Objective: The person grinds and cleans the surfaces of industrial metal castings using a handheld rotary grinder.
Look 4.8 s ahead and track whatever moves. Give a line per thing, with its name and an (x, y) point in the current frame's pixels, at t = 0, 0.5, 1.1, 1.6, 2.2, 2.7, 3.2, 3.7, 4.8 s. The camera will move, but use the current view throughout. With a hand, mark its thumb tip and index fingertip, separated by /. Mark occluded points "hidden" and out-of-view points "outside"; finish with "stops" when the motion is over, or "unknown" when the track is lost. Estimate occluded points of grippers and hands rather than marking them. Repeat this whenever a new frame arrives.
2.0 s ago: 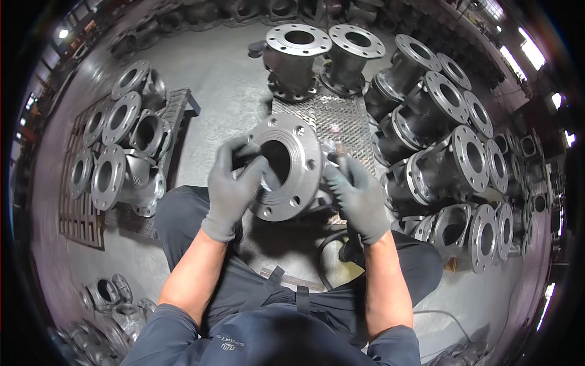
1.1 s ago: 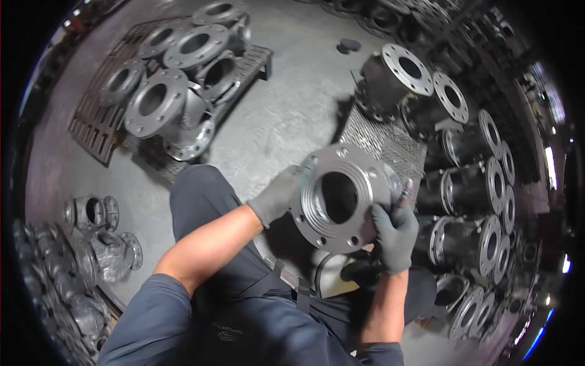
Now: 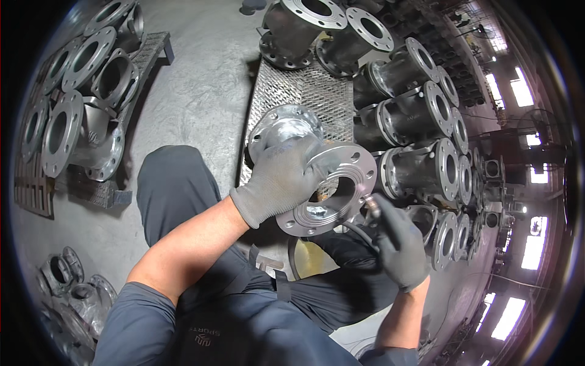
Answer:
flanged metal valve casting: (309, 169) (315, 175) (312, 176) (302, 170) (277, 152) (130, 203) (64, 217) (51, 190) (53, 187)
handheld rotary grinder with hose: (379, 220) (350, 221) (339, 227) (358, 223) (360, 159) (172, 154) (80, 177) (242, 159) (332, 207)
left hand: (336, 163)/(322, 155) (341, 181)/(327, 172) (339, 174)/(326, 163) (325, 164)/(320, 157) (253, 153)/(245, 132) (90, 214)/(93, 205) (45, 233)/(47, 224) (42, 212)/(45, 206) (337, 52)/(326, 25)
right hand: (384, 233)/(378, 196) (345, 235)/(343, 227) (346, 241)/(343, 230) (359, 234)/(353, 213) (338, 159)/(351, 150) (156, 172)/(165, 163) (78, 196)/(80, 187) (230, 174)/(229, 163) (328, 207)/(317, 199)

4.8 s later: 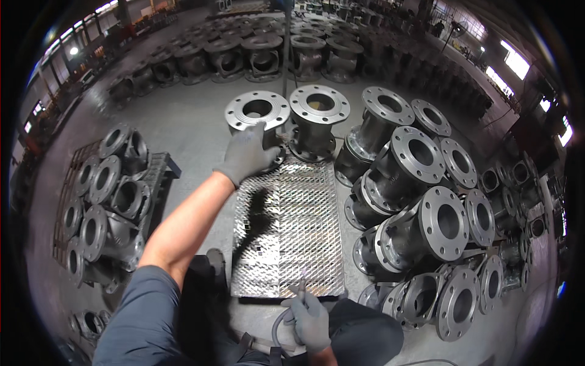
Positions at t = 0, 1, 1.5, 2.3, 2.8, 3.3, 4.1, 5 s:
flanged metal valve casting: (259, 130) (261, 241) (260, 237) (241, 274) (228, 272) (219, 271) (225, 277) (230, 276)
handheld rotary grinder with hose: (303, 297) (350, 298) (336, 288) (306, 282) (290, 294) (282, 270) (231, 254) (237, 249)
left hand: (277, 149)/(262, 125) (231, 243)/(242, 239) (280, 266)/(273, 216) (205, 298)/(199, 249) (184, 282)/(180, 253) (176, 278)/(174, 253) (182, 279)/(180, 254) (185, 280)/(184, 253)
right hand: (295, 299)/(290, 291) (341, 303)/(338, 291) (329, 292)/(327, 280) (292, 293)/(295, 286) (276, 299)/(279, 297) (268, 281)/(269, 277) (235, 247)/(238, 246) (242, 243)/(244, 241)

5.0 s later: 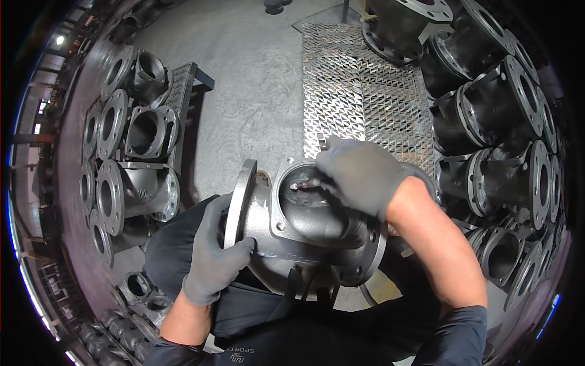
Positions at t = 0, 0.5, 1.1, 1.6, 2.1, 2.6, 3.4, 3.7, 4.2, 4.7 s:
flanged metal valve casting: (303, 218) (312, 214) (312, 207) (349, 205) (351, 196) (347, 158) (335, 200) (335, 199) (336, 196) (339, 197)
handheld rotary grinder with hose: (320, 183) (368, 170) (423, 231) (398, 243) (379, 247) (381, 224) (352, 223) (345, 238) (342, 233) (382, 210)
left hand: (248, 244)/(239, 200) (276, 242)/(259, 188) (322, 239)/(287, 171) (316, 263)/(333, 179) (328, 239)/(287, 136) (317, 213)/(295, 116) (302, 239)/(273, 153) (306, 236)/(272, 146) (306, 231)/(273, 144) (310, 231)/(275, 144)
right hand: (329, 175)/(329, 170) (369, 175)/(379, 166) (417, 236)/(415, 227) (392, 257)/(400, 229) (377, 261)/(382, 233) (378, 243)/(384, 217) (355, 239)/(351, 206) (349, 249)/(354, 222) (341, 250)/(348, 220) (381, 220)/(383, 195)

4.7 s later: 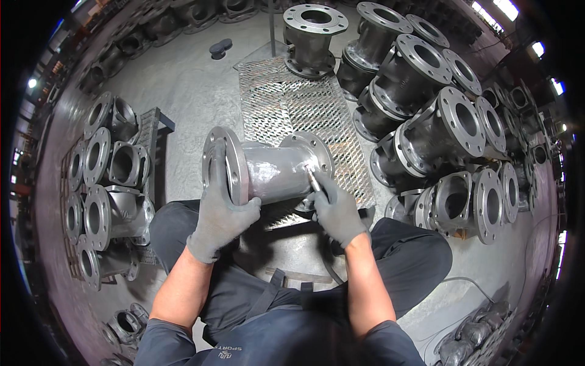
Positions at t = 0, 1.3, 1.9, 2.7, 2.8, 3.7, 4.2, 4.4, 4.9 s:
flanged metal valve casting: (268, 170) (263, 175) (253, 176) (263, 185) (261, 185) (254, 190) (255, 188) (257, 188) (258, 184)
handheld rotary grinder with hose: (317, 188) (309, 204) (318, 199) (318, 201) (315, 201) (316, 201) (309, 207) (310, 206) (317, 210)
left hand: (253, 200)/(219, 142) (254, 192)/(218, 136) (267, 198)/(229, 136) (265, 199)/(224, 142) (267, 199)/(223, 142) (258, 188)/(214, 146) (259, 179)/(224, 141) (259, 177)/(229, 138) (246, 162)/(224, 131)
right hand: (318, 195)/(315, 177) (308, 216)/(311, 193) (320, 214)/(318, 193) (315, 216)/(320, 192) (313, 213)/(319, 190) (312, 217)/(318, 192) (303, 221)/(311, 194) (305, 217)/(313, 192) (316, 219)/(323, 201)

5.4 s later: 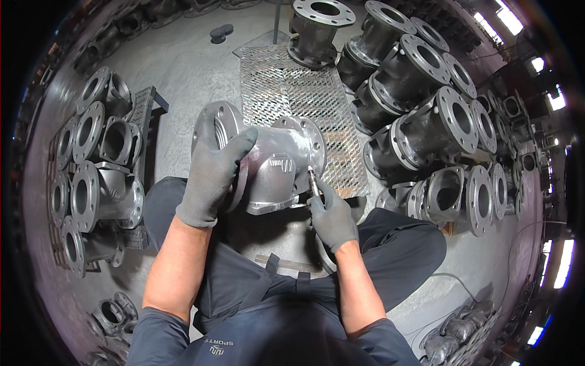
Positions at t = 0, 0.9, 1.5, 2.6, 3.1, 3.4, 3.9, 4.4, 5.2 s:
flanged metal valve casting: (262, 161) (264, 160) (262, 161) (261, 156) (259, 154) (258, 146) (264, 146) (263, 149) (258, 148)
handheld rotary grinder with hose: (315, 188) (302, 186) (310, 202) (324, 184) (324, 182) (305, 202) (293, 177) (277, 191) (274, 166)
left hand: (250, 132)/(230, 108) (237, 125)/(221, 105) (235, 134)/(222, 108) (245, 122)/(226, 111) (246, 120)/(230, 113) (241, 109)/(229, 104) (254, 112)/(237, 105) (238, 115)/(228, 106) (237, 125)/(233, 114)
right hand: (315, 198)/(318, 179) (303, 193)/(305, 184) (312, 210)/(312, 198) (326, 193)/(326, 187) (324, 193)/(323, 186) (302, 209)/(303, 200) (279, 183)/(286, 163) (284, 208)/(279, 175) (278, 177)/(274, 148)

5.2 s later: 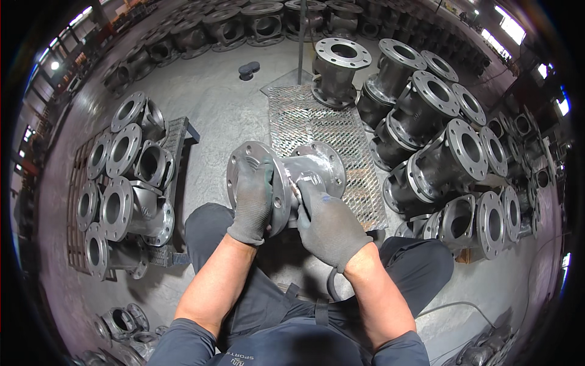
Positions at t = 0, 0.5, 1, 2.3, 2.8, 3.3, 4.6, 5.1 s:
flanged metal valve casting: (287, 183) (288, 183) (287, 187) (298, 193) (307, 185) (320, 188) (331, 191) (321, 194)
handheld rotary grinder with hose: (301, 199) (300, 187) (294, 175) (335, 211) (362, 169) (388, 181) (298, 264) (237, 272)
left hand: (269, 162)/(265, 151) (267, 166)/(263, 150) (264, 175)/(261, 158) (294, 193)/(293, 166) (312, 167)/(302, 155) (350, 212)/(338, 200) (293, 173)/(296, 174) (273, 170)/(284, 181)
right hand: (304, 209)/(301, 184) (306, 200)/(300, 176) (302, 181)/(287, 162) (315, 213)/(323, 189) (344, 169)/(355, 165) (379, 175)/(373, 174) (341, 287)/(310, 273) (294, 290)/(270, 247)

